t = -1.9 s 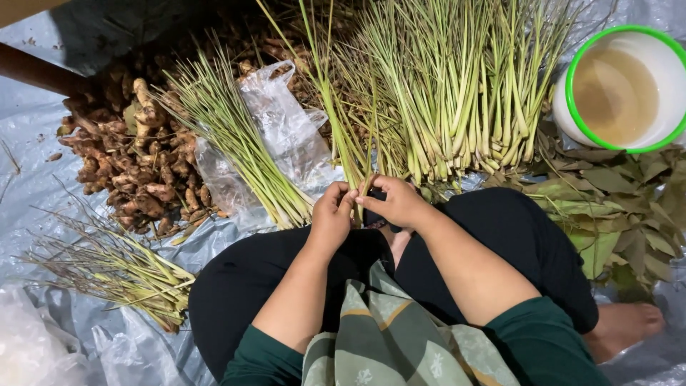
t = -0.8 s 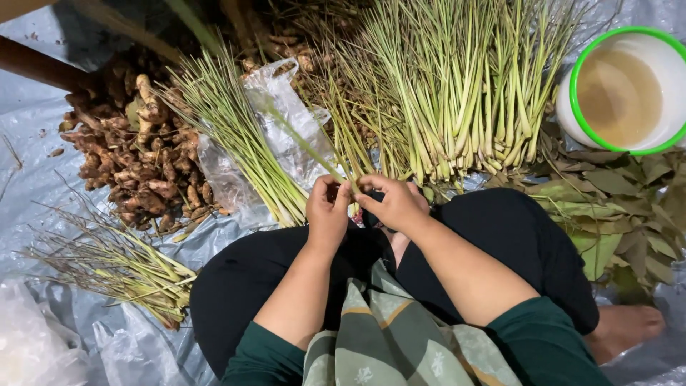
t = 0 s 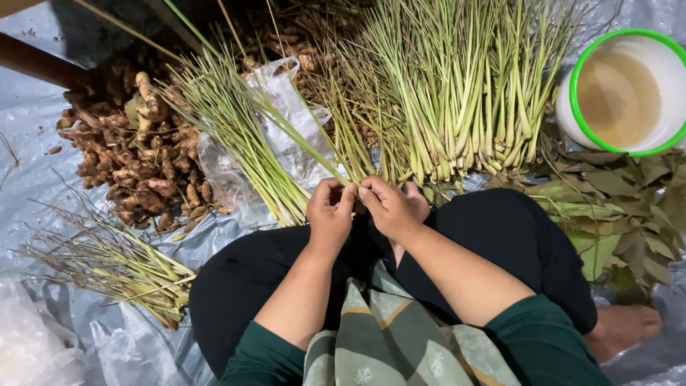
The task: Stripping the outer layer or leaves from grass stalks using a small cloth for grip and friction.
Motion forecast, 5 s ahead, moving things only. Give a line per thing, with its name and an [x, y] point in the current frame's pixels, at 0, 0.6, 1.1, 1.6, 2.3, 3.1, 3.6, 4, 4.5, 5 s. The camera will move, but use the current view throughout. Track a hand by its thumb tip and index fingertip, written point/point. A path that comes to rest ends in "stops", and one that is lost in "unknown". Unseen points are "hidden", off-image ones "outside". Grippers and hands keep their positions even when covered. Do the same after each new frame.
small black cloth: [364, 218] [368, 216] [386, 200] [387, 169] [348, 174] [377, 177] [357, 183] [421, 149] [405, 162] [466, 139]
lemongrass stalk: [273, 114] [215, 154] [211, 180] [222, 137] [365, 101] [408, 124] [401, 117] [430, 144] [400, 173] [428, 176]
left hand: [356, 185]/[351, 189] [358, 187]/[354, 192] [336, 184]/[339, 180] [337, 182]/[335, 165] [367, 200]/[361, 187] [375, 210]/[372, 202] [365, 202]/[356, 201] [377, 230]/[372, 219] [382, 218]/[382, 216] [377, 230]/[379, 227]
right hand: [360, 188]/[357, 194] [363, 180]/[357, 190] [395, 157]/[388, 164] [405, 158]/[405, 142] [368, 184]/[364, 160] [393, 161]/[383, 171] [374, 173]/[373, 186] [443, 135]/[430, 134] [423, 141]/[412, 144] [507, 117]/[492, 117]

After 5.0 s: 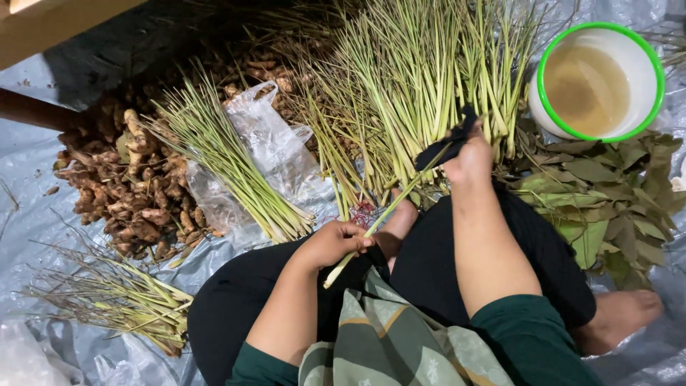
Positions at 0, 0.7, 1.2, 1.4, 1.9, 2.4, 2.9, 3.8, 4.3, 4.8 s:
small black cloth: [447, 145] [372, 176] [365, 202] [360, 203] [381, 180] [411, 161] [444, 141] [456, 138] [348, 206] [360, 201]
lemongrass stalk: [413, 184] [351, 146] [366, 143] [361, 137] [386, 158] [408, 157] [421, 158] [334, 147] [359, 152] [367, 159]
left hand: [367, 243]/[369, 239] [339, 208]/[337, 198] [347, 208]/[352, 201] [345, 207]/[347, 200] [357, 216]/[359, 210] [362, 222]/[365, 216] [353, 225]/[357, 222] [329, 210]/[328, 197] [344, 213]/[342, 209] [349, 222]/[348, 214]
right hand: [484, 120]/[470, 121] [382, 172]/[379, 155] [376, 178]/[354, 177] [366, 198]/[351, 183] [388, 157]/[385, 163] [428, 136]/[421, 142] [459, 124]/[452, 124] [470, 119]/[459, 129] [346, 198]/[343, 192] [354, 190]/[356, 184]

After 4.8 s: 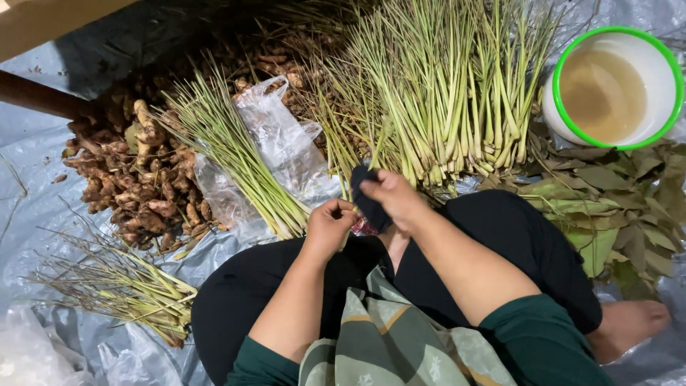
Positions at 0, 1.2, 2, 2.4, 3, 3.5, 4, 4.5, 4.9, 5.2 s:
small black cloth: [368, 197] [463, 149] [373, 181] [360, 221] [346, 220] [352, 218] [350, 202] [362, 199] [407, 159] [478, 140]
lemongrass stalk: [376, 155] [434, 170] [357, 133] [302, 141] [222, 184] [216, 162] [241, 152] [190, 150] hidden hidden
left hand: [356, 218]/[355, 210] [370, 245]/[368, 232] [357, 209]/[348, 204] [330, 194]/[329, 188] [249, 189]/[262, 187] [322, 193]/[321, 190] [312, 191]/[309, 181] [262, 198]/[231, 185] [266, 197]/[249, 188] [283, 198]/[279, 185]
right hand: [362, 185]/[364, 180] [486, 123]/[478, 124] [386, 175]/[379, 164] [349, 207]/[353, 213] [340, 226]/[348, 220] [346, 210]/[350, 208] [361, 195]/[352, 188] [355, 196]/[352, 192] [402, 144]/[399, 142] [513, 106]/[503, 111]

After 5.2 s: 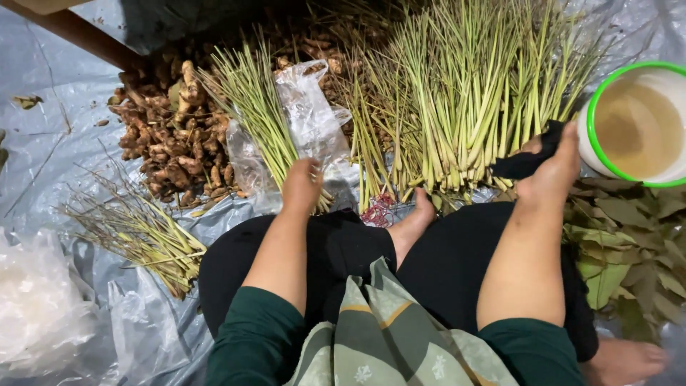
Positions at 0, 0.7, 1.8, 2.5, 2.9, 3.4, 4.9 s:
small black cloth: [530, 157] [494, 158] [384, 201] [391, 206] [387, 201] [383, 196] hidden
left hand: [319, 178]/[317, 165] [353, 197]/[350, 198] [375, 189]/[363, 185] [376, 190]/[367, 189] [372, 176]/[365, 176] [372, 189]/[367, 187] [360, 210]/[354, 213]
right hand: [576, 128]/[563, 132] [528, 122]/[518, 139] [385, 193]/[385, 192] [391, 213]/[391, 212] [394, 212]/[389, 209] [385, 197]/[382, 189] [392, 206]/[398, 204]

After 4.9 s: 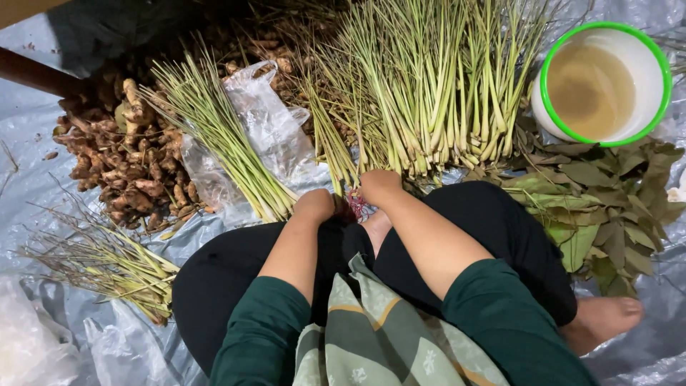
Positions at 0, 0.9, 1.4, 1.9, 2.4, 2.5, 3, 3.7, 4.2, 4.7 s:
small black cloth: hidden hidden hidden [461, 110] [452, 114] [457, 113] [376, 193] [392, 181] [405, 174] [389, 171]
lemongrass stalk: hidden hidden hidden hidden [466, 73] [466, 70] [338, 100] [373, 128] [407, 129] [404, 107]
left hand: [330, 202]/[325, 206] [340, 214]/[334, 210] [344, 213]/[341, 212] [355, 218]/[345, 213] [373, 249]/[359, 249] [367, 230]/[361, 227] [347, 181]/[354, 172] [358, 196]/[363, 192] [372, 217]/[371, 208] [368, 207]/[362, 194]
right hand: [361, 192]/[368, 190] [369, 194]/[371, 196] [361, 202]/[360, 205] [450, 111]/[453, 115] [441, 117]/[453, 112] [445, 115]/[453, 114] [359, 191]/[365, 178] [380, 155]/[379, 142] [392, 157]/[393, 151] [374, 167]/[374, 169]

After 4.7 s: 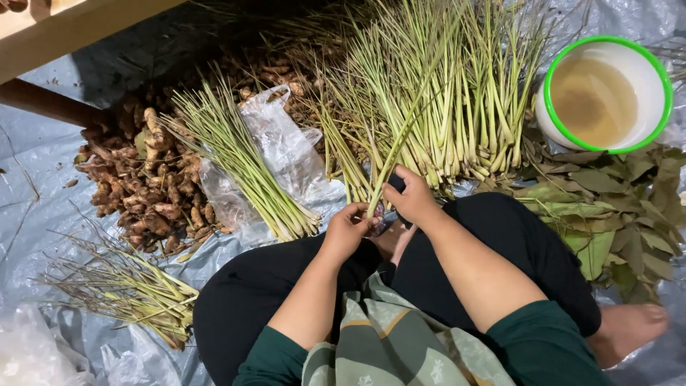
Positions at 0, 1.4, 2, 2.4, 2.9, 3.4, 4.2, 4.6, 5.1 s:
small black cloth: [396, 188] [378, 201] [377, 196] [370, 205] [372, 209] [373, 207] [384, 221] [385, 211] [415, 187]
lemongrass stalk: [407, 127] [271, 165] [266, 188] [255, 173] [262, 150] [258, 153] [283, 203] [246, 199] [232, 235]
thin lemongrass outer sheath: hidden [317, 166] [324, 160] [308, 180] [309, 172] [312, 173] [372, 161] [372, 146] [481, 132]
left hand: [377, 223]/[371, 210] [344, 195]/[343, 194] [348, 197]/[347, 196] [332, 194]/[332, 195] [343, 195]/[337, 193] [344, 197]/[339, 194] [355, 204]/[354, 204] [354, 205]/[343, 196] [301, 199]/[296, 201]
right hand: [381, 184]/[381, 186] [362, 203]/[358, 198] [361, 195]/[359, 193] [359, 214]/[356, 200] [365, 205]/[356, 200] [364, 204]/[355, 204] [372, 186]/[367, 186] [362, 198]/[361, 189] [429, 151]/[421, 159]

